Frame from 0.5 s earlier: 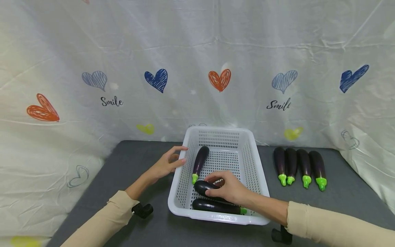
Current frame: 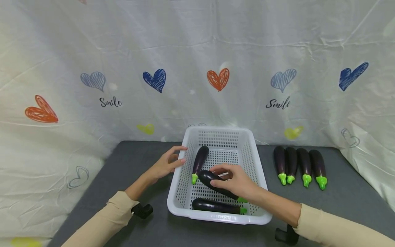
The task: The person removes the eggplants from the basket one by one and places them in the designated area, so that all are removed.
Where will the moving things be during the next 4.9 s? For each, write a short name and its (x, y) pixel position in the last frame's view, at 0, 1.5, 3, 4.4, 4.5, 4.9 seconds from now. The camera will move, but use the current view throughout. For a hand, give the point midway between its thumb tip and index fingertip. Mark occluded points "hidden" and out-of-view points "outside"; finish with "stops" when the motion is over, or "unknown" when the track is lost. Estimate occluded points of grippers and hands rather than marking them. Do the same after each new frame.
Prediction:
purple eggplant with green stem: (221, 186) (235, 172) (253, 162) (289, 164) (290, 164) (298, 168)
right hand: (209, 177) (230, 155) (253, 143) (293, 147) (295, 148) (302, 153)

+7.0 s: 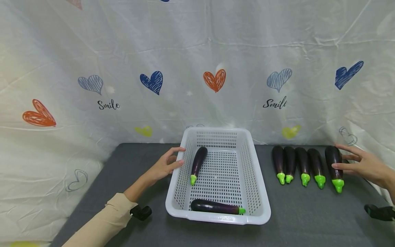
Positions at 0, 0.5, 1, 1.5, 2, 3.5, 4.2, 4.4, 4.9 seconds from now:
right hand: (334, 153) (333, 154) (331, 156) (332, 156) (333, 146) (268, 150) (247, 163) (242, 165) (229, 174)

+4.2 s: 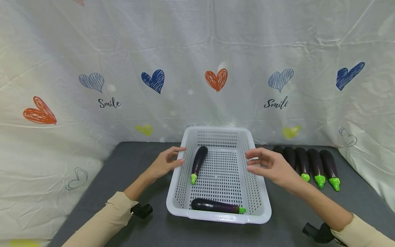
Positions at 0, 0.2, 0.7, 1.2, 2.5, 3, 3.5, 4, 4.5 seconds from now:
right hand: (248, 162) (243, 165) (230, 174) (218, 185) (205, 196) (203, 204) (203, 205) (203, 201) (203, 195)

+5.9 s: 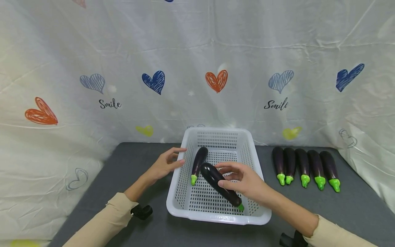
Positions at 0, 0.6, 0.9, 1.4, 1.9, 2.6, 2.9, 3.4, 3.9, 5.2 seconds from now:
long purple eggplant with green stem: (222, 186) (229, 173) (234, 170) (248, 168) (255, 168) (269, 167) (279, 167) (292, 168) (323, 165) (351, 183)
right hand: (215, 175) (226, 162) (232, 157) (246, 148) (254, 146) (272, 146) (281, 146) (296, 149) (327, 148) (349, 162)

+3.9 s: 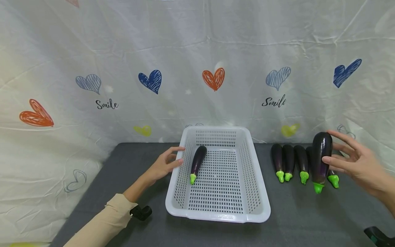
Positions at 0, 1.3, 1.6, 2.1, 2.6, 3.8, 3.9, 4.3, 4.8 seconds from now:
long purple eggplant with green stem: (321, 161) (349, 179) (349, 179) (350, 177) (348, 174) stops
right hand: (325, 145) (347, 158) (349, 157) (348, 157) (348, 157) (347, 159) (348, 158) (340, 149) (308, 140)

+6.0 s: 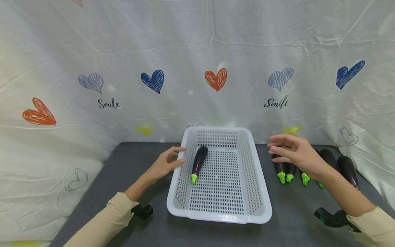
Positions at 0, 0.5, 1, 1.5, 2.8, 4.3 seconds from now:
right hand: (270, 145) (257, 140) (237, 131) (220, 129) (203, 135) (199, 153)

